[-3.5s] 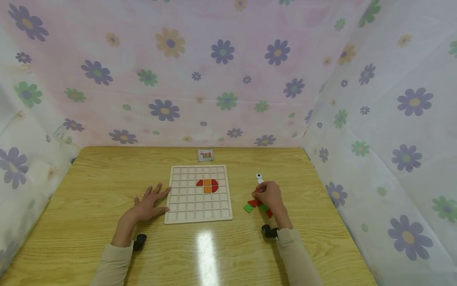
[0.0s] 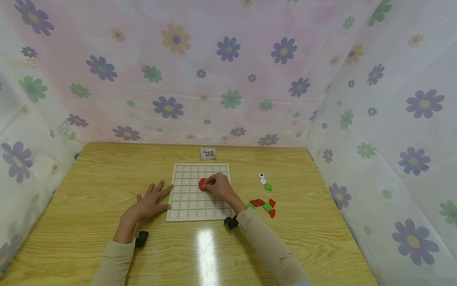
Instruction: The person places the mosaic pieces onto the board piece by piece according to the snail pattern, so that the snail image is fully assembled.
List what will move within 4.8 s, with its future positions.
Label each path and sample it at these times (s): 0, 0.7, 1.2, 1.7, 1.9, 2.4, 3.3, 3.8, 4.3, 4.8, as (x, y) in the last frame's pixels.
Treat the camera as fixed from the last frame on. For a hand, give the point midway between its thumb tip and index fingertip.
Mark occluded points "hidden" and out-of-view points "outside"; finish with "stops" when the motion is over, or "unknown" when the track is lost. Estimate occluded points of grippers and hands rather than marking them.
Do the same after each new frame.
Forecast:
red quarter-circle mosaic piece: (272, 203) (272, 203) (272, 203) (272, 203) (272, 203) (272, 203) (272, 202) (275, 203) (275, 207) (278, 210)
right hand: (207, 187) (206, 187) (207, 187) (208, 186) (209, 184) (231, 191) (275, 201) (278, 204) (278, 208) (282, 211)

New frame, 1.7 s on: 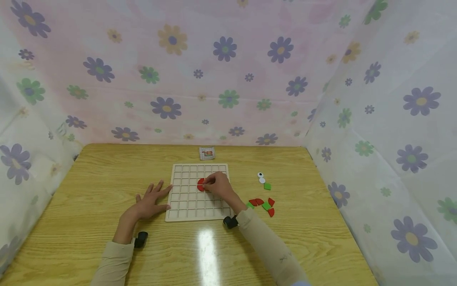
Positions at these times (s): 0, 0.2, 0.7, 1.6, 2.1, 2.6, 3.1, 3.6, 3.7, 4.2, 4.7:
red quarter-circle mosaic piece: (271, 202) (271, 202) (271, 202) (271, 201) (273, 202) (274, 206) (277, 209) (277, 211) (277, 211) (277, 210) (276, 207)
right hand: (206, 186) (208, 184) (230, 191) (274, 200) (277, 203) (277, 208) (280, 210) (280, 214) (280, 214) (281, 214) (282, 209)

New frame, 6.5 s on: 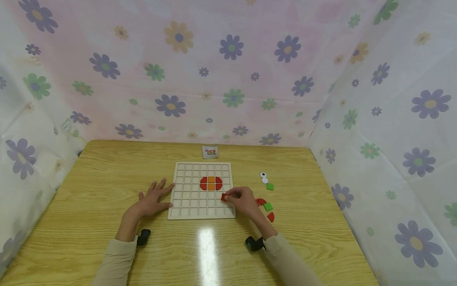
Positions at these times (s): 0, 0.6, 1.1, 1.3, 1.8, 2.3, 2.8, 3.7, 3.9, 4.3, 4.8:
green square mosaic piece: (268, 207) (268, 207) (268, 207) (268, 207) (268, 207) (268, 207) (268, 207) (269, 204) (268, 203) (269, 201) (261, 198)
right hand: (229, 198) (224, 194) (223, 196) (223, 196) (225, 193) (251, 196) (274, 208) (275, 208) (275, 205) (276, 203) (267, 198)

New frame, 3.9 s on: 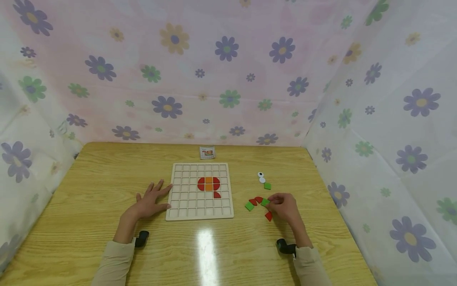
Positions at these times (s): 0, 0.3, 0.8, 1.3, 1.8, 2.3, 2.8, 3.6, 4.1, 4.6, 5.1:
green square mosaic piece: (266, 203) (266, 201) (258, 197) (239, 199) (223, 201) (213, 196) (209, 194) stops
right hand: (272, 204) (273, 202) (264, 198) (245, 200) (228, 201) (218, 195) (215, 193) (214, 194) (214, 194) (223, 198) (253, 207)

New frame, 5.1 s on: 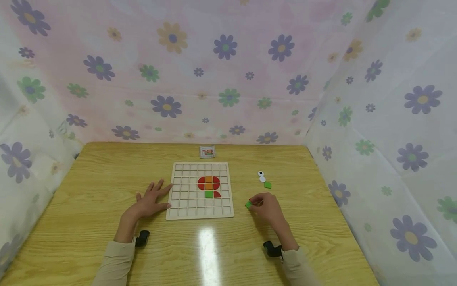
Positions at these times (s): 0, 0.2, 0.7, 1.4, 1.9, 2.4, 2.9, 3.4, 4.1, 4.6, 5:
green square mosaic piece: (248, 205) (249, 205) (247, 206) (245, 207) (236, 200) (220, 199) (207, 194) (201, 193) stops
right hand: (253, 206) (255, 207) (253, 209) (251, 210) (241, 201) (225, 197) (212, 193) (206, 192) (206, 194) (205, 196) (208, 198)

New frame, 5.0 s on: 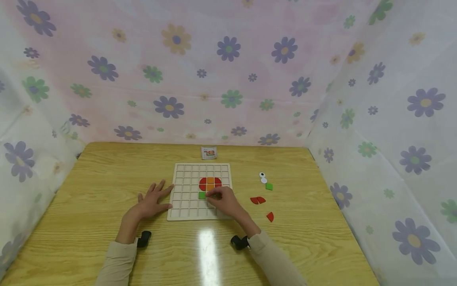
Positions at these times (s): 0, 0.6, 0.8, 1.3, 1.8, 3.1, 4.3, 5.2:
red quarter-circle mosaic piece: (254, 200) (254, 200) (254, 200) (254, 200) (254, 200) (232, 189) (196, 192) (195, 194)
right hand: (210, 199) (246, 201) (256, 199) (258, 202) (257, 203) (236, 189) (199, 193) (198, 194)

